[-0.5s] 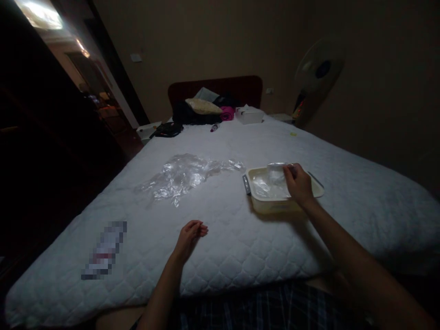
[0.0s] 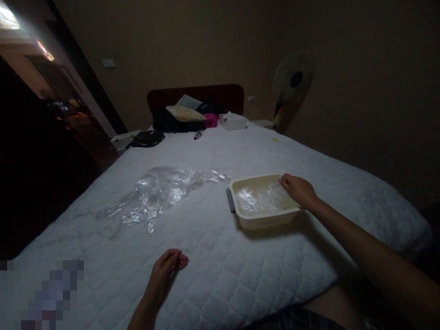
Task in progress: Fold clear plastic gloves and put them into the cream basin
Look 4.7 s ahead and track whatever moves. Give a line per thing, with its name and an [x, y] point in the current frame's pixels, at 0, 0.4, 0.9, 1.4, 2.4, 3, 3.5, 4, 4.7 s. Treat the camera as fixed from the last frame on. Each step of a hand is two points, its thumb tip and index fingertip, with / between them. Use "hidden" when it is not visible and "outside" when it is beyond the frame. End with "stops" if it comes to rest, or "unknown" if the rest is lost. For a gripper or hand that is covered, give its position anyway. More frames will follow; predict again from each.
folded clear plastic glove: [274, 191] [269, 193] [269, 190] [268, 198] hidden [270, 200] [268, 201] [266, 204] hidden
left hand: [180, 253]/[182, 254] [180, 254]/[182, 255] [180, 254]/[183, 256] [181, 254]/[183, 256] [180, 254]/[183, 258] [181, 254]/[184, 258] [181, 254]/[184, 257] [181, 254]/[183, 258] [167, 252]/[172, 253]
right hand: [280, 181]/[283, 184] [273, 187]/[275, 183] [272, 179]/[277, 179] [272, 192]/[274, 190] unknown

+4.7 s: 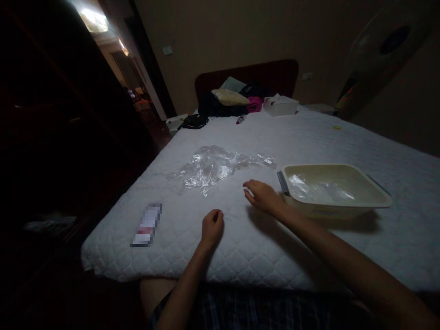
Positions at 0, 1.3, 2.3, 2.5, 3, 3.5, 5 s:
clear plastic glove: hidden [220, 203] [231, 216] [233, 217] [236, 221] [230, 219] [241, 216]
left hand: [222, 213]/[224, 215] [218, 208]/[218, 202] [227, 212]/[231, 210] [220, 208]/[227, 208] [229, 211]/[233, 210] [218, 206]/[220, 205] [218, 208]/[216, 203]
right hand: [247, 191]/[243, 187] [240, 204]/[237, 202] [249, 208]/[247, 205] [249, 210]/[248, 202] [247, 210]/[245, 205] [250, 207]/[245, 203] [263, 204]/[264, 205]

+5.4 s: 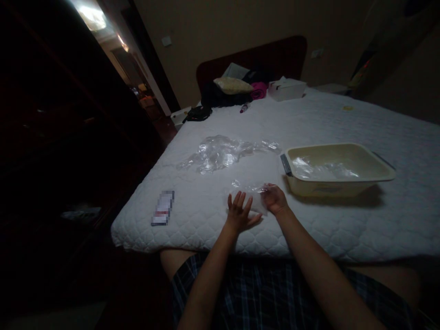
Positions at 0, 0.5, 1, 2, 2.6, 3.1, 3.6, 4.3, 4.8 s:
clear plastic glove: [250, 196] [239, 193] [245, 198] [246, 207] stops
left hand: [257, 214]/[251, 198] [239, 200]/[243, 198] [230, 189]/[237, 192] [226, 189]/[234, 195] [239, 199]/[238, 195] [231, 194]/[231, 194] unknown
right hand: [267, 186]/[269, 185] [265, 183]/[262, 186] [265, 183]/[262, 183] [250, 189]/[251, 190] [253, 186]/[254, 189] [253, 188]/[254, 188] [254, 187]/[258, 181] [248, 189]/[249, 178] [250, 193]/[251, 180]

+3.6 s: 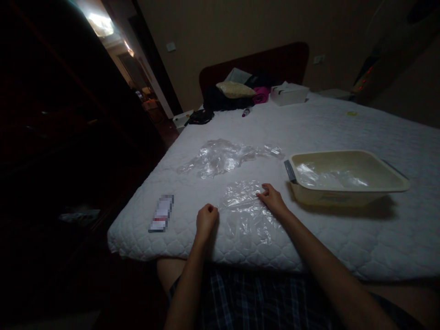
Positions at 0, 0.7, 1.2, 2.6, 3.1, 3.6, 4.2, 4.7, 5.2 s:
clear plastic glove: [247, 211] [249, 211] [248, 212] [244, 209] [242, 211] [244, 212] [244, 211] [244, 211] [236, 213]
right hand: [257, 194]/[260, 187] [250, 196]/[251, 183] [252, 200]/[253, 186] [216, 218]/[214, 220] [217, 202]/[219, 203] [222, 200]/[224, 201] [230, 201]/[228, 198] [228, 206]/[227, 207] [240, 198]/[237, 195]

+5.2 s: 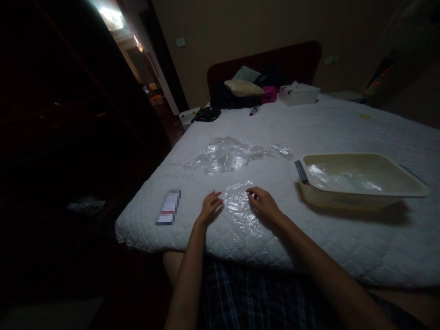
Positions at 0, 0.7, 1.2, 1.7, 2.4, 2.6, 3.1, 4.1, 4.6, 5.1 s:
clear plastic glove: [244, 210] [249, 209] [251, 210] [258, 212] [256, 210] [257, 211] [259, 211] [252, 209] stops
right hand: [249, 195]/[245, 192] [287, 193]/[285, 190] unknown

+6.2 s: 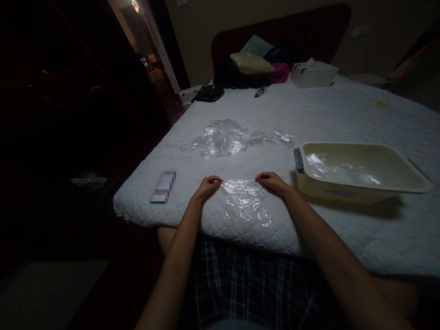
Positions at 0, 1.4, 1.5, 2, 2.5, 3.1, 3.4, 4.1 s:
left hand: [222, 183]/[222, 181] [217, 175]/[221, 181] [220, 178]/[221, 181] [220, 185]/[220, 191] [226, 190]/[224, 191] [226, 190]/[223, 189] [225, 194]/[222, 191] [224, 199]/[226, 198]
right hand: [257, 182]/[256, 181] [257, 181]/[256, 181] [258, 181]/[256, 180] [264, 184]/[267, 190] [260, 192]/[262, 191] [263, 189]/[265, 189] [265, 191]/[265, 190] [269, 199]/[267, 200]

